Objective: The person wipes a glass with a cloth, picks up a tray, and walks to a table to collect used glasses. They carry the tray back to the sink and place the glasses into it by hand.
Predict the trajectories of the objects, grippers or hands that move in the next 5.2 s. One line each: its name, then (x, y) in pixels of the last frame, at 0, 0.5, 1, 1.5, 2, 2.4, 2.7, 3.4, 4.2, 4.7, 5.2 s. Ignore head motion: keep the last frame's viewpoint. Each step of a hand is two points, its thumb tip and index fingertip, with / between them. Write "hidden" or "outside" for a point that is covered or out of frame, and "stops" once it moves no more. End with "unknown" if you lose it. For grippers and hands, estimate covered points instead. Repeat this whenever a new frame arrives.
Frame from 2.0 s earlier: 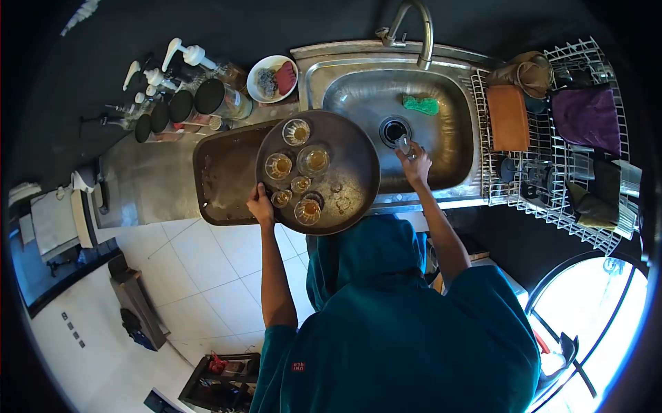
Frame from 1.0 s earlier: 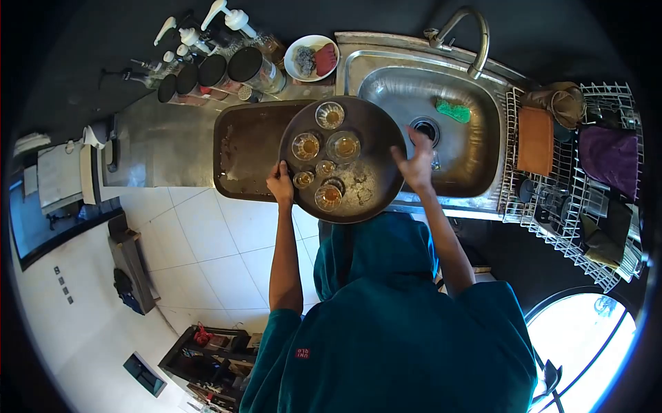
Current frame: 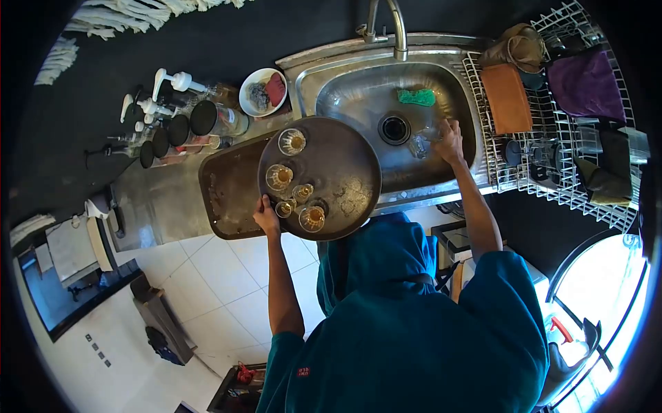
faceted glass tumbler: (292, 141) (293, 143) (295, 142) (309, 136) (408, 143) (394, 153) (392, 157) stops
small shot glass: (303, 192) (304, 193) (305, 192) (305, 191) (302, 193) (304, 193) (305, 192) (305, 190) (411, 145) (410, 152) (403, 157)
right hand: (431, 142)/(437, 119) (431, 140)/(433, 117) (347, 136)/(350, 106) (310, 153)/(314, 126) (404, 151)/(418, 141) (386, 157)/(402, 153) (386, 156)/(405, 148) (311, 200)/(301, 182) (404, 152)/(417, 143) (405, 162)/(415, 151) (340, 214)/(330, 189)

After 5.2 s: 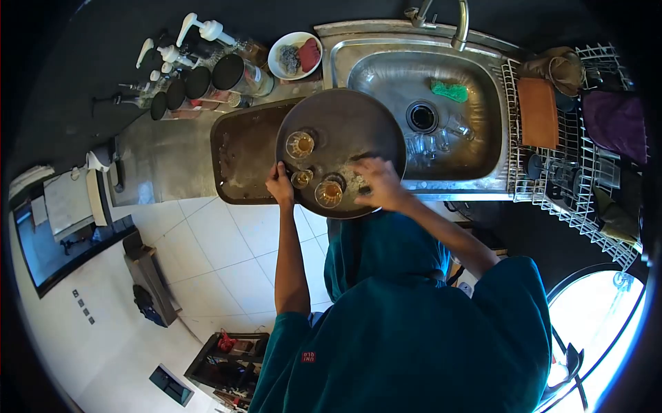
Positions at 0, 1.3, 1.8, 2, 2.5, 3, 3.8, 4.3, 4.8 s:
faceted glass tumbler: (329, 194) (426, 113) (404, 115) (395, 109) stops
faceted glass tumbler: (300, 145) (299, 145) (301, 145) (302, 145) (299, 143) (435, 106) (431, 96) stops
small shot glass: (302, 179) (301, 179) (302, 180) (303, 179) (302, 179) (302, 180) (302, 181) (303, 179) (357, 113)
right hand: (360, 194)/(355, 165) (420, 128)/(435, 110) (402, 120)/(410, 110) (400, 111)/(411, 97) (308, 157)/(303, 128) (425, 112)/(438, 92) (439, 106)/(435, 86) (319, 188)/(309, 162) (354, 128)/(362, 114)

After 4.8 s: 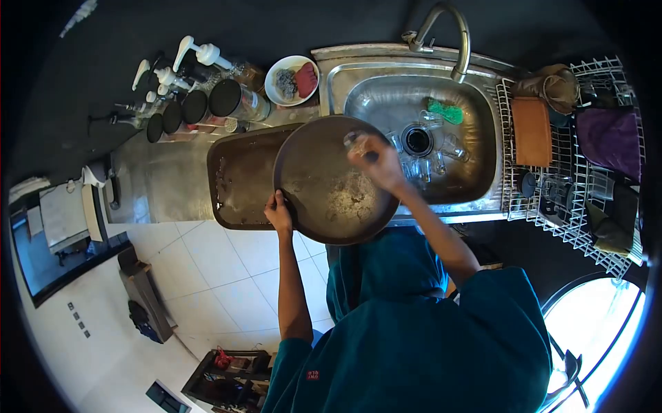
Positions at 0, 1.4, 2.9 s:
round brown serving tray: (337, 180) (341, 185) (158, 335)
left hand: (279, 191)/(284, 193) (275, 191)/(281, 194) (185, 363)/(181, 353)
right hand: (352, 158)/(359, 143) (392, 160)/(404, 147) (134, 298)/(137, 306)

